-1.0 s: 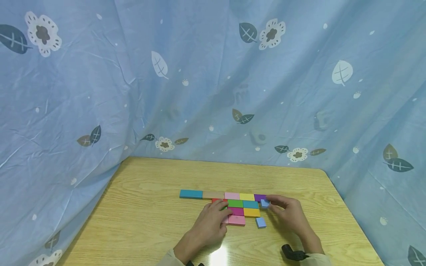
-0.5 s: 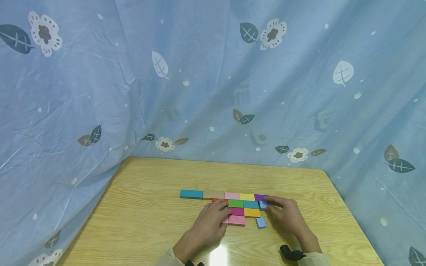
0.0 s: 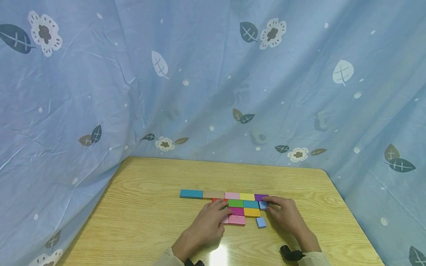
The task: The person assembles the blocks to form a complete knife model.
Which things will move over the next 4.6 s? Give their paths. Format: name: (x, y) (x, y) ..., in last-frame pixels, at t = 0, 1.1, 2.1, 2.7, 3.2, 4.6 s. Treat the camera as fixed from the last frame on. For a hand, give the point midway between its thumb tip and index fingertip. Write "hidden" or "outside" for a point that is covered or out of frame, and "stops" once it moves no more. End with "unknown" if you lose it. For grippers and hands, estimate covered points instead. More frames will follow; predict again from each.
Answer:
small light blue square block: (261, 222) (261, 222) (261, 223) (266, 220) (260, 216) (249, 221)
right hand: (266, 205) (266, 208) (264, 223) (270, 221) (263, 217) (251, 223)

